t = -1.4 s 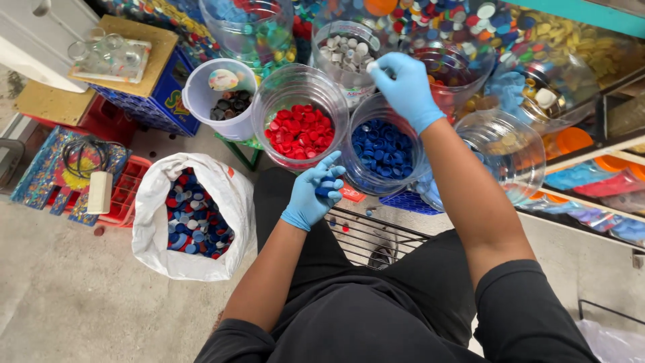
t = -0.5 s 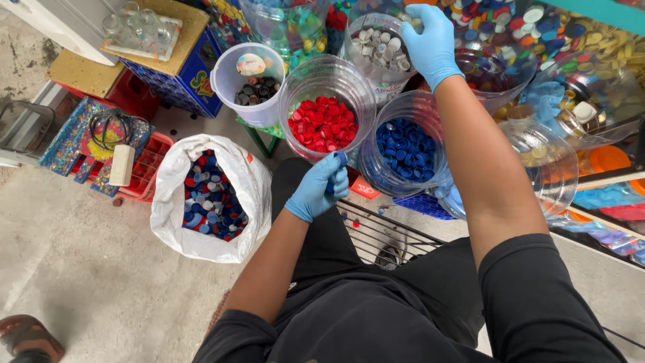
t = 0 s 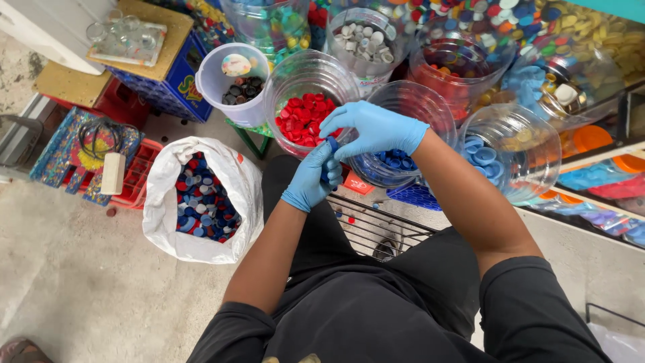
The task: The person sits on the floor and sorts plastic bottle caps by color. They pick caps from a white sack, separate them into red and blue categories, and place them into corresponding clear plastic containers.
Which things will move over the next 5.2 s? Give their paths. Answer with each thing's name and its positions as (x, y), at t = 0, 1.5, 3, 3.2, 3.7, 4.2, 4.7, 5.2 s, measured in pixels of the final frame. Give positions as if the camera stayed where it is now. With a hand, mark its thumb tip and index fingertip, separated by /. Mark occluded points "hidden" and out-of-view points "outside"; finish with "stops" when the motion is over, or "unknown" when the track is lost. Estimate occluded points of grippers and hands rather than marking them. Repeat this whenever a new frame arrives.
handful of blue bottle caps: (330, 161) (382, 171) hidden hidden hidden hidden hidden hidden
left hand: (335, 138)/(335, 152) (380, 131)/(399, 144) (408, 146)/(413, 131) (396, 124)/(389, 124) (293, 100)/(298, 102) (164, 169)/(164, 163) (311, 134)/(314, 129) (307, 141)/(304, 135)
right hand: (332, 155)/(321, 135) (382, 179)/(386, 164) (522, 160)/(539, 128) (497, 168)/(506, 139) (427, 189)/(421, 173) (374, 208)/(369, 198) (354, 217)/(363, 202) (352, 208)/(362, 195)

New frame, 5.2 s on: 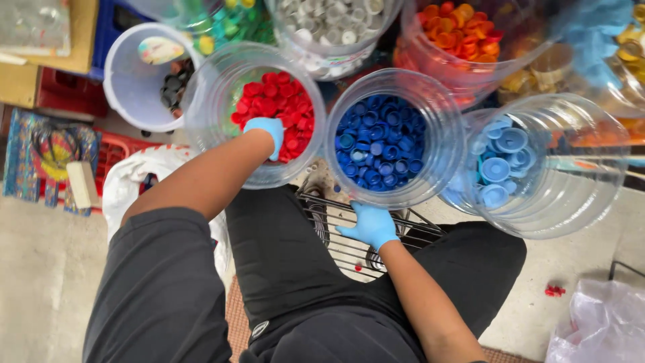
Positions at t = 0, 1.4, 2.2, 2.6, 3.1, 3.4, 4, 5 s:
left hand: (280, 141)/(277, 129) (286, 129)/(288, 93) (270, 122)/(273, 111) (279, 167)/(278, 150) (270, 158)/(273, 149) (278, 172)/(278, 148) (261, 134)/(271, 135) (335, 232)/(359, 180)
right hand: (337, 227)/(351, 202) (340, 230)/(355, 205) (339, 229)/(354, 205) (339, 228)/(354, 204) (339, 227)/(354, 207) (336, 226)/(354, 206) (338, 226)/(353, 204) (342, 253)/(345, 231)

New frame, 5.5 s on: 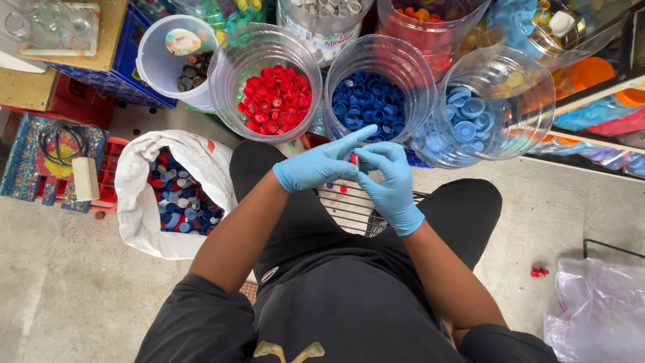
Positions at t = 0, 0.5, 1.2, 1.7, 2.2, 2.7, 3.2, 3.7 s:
red bottle cap with white liner: (355, 159) (356, 165) (331, 134) hidden hidden hidden hidden hidden
left hand: (357, 172)/(374, 126) (361, 176)/(376, 138) (339, 138)/(345, 113) (265, 79)/(248, 49) (170, 168)/(161, 154) (203, 208)/(201, 203) (206, 210)/(204, 210) (220, 212)/(208, 209)
right hand: (349, 166)/(359, 145) (347, 172)/(360, 159) (362, 161)/(370, 163) (368, 124)/(365, 125) unknown

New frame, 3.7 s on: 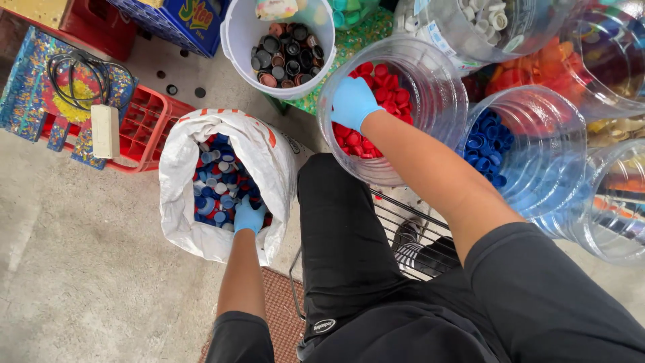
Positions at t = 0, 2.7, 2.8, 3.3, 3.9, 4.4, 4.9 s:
handful of dark blue bottle caps: hidden (235, 203) (233, 197) (362, 194) (442, 204) (439, 206) hidden
left hand: (264, 205)/(248, 195) (226, 188)/(228, 181) (224, 186)/(226, 178) (360, 174)/(363, 165) (457, 181)/(465, 179) (451, 201)/(460, 179) (464, 196)/(474, 180)
right hand: (334, 107)/(341, 104) (562, 122)/(531, 107) (532, 142)/(504, 124) (382, 222)/(374, 182) (619, 185)/outside (579, 204)/(606, 180) (459, 234)/(466, 226)

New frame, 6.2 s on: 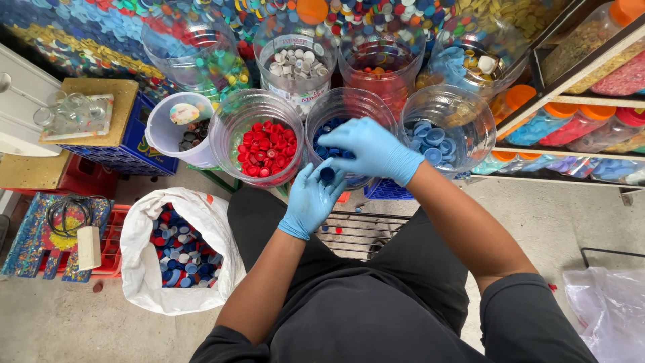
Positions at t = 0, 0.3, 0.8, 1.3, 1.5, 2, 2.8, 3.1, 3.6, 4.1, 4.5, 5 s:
dark blue bottle cap: (328, 175) (327, 175) (357, 71) hidden hidden hidden hidden hidden hidden hidden hidden hidden
handful of red, white and blue bottle caps: hidden hidden hidden hidden hidden hidden (193, 252) (195, 258) (181, 260) (183, 253) (271, 207) (360, 169)
left hand: (313, 163)/(331, 156) (303, 161)/(327, 157) (235, 187)/(254, 171) (176, 255)/(179, 243) (200, 258)/(193, 255) (198, 247)/(173, 246) (200, 246)/(192, 246) (185, 245)/(186, 247) (173, 247)/(172, 246) (172, 232)/(176, 230) (271, 195)/(272, 192) (366, 152)/(362, 145)
right hand: (332, 160)/(322, 141) (327, 180)/(321, 165) (350, 80)/(344, 57) (334, 119)/(324, 111) (313, 186)/(301, 182) (337, 229)/(336, 206) (336, 233)/(336, 207) (336, 233)/(338, 207) (332, 231)/(336, 205) (322, 226)/(321, 205) (280, 192)/(269, 171) (376, 151)/(366, 144)

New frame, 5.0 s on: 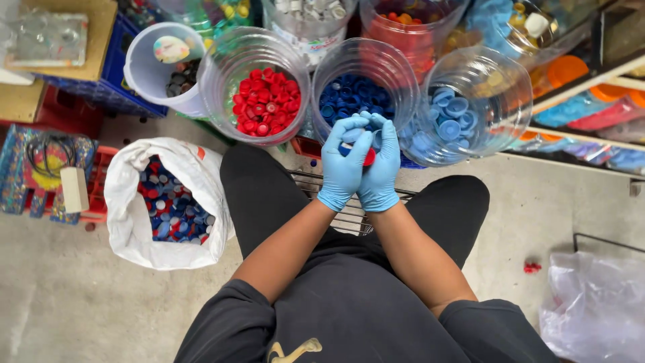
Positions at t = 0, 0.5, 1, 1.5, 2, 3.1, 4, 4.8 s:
handful of red, white and blue bottle caps: (359, 147) (358, 159) (355, 169) (349, 169) (339, 166) (354, 170) (348, 170) (341, 176)
left hand: (369, 129)/(365, 120) (366, 140)/(364, 140) (360, 152)/(362, 153) (351, 151)/(354, 148) (358, 150)/(354, 150) (360, 152)/(345, 159) (350, 152)/(346, 153) (339, 148)/(335, 156)
right hand: (379, 127)/(369, 118) (389, 132)/(382, 123) (381, 135)/(373, 129) (369, 139)/(362, 131) (366, 143)/(357, 133) (397, 142)/(372, 129) (550, 47)/(565, 9) (338, 169)/(337, 159)

